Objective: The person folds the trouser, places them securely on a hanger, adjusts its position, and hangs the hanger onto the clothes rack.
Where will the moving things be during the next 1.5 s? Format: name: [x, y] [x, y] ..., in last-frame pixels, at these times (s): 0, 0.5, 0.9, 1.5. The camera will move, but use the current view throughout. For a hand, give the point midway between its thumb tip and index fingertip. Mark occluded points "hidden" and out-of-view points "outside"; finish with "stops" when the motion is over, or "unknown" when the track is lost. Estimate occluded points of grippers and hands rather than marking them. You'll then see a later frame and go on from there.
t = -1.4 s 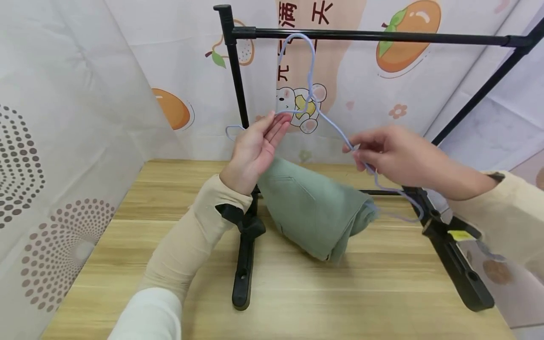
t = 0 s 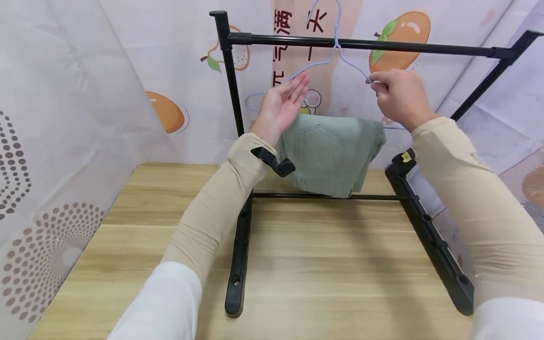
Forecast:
light blue wire hanger: [337, 59] [331, 76] [334, 85] [341, 87]
left hand: [296, 74] [294, 88] [295, 93] [271, 104]
right hand: [371, 78] [358, 97] [361, 110] [364, 113]

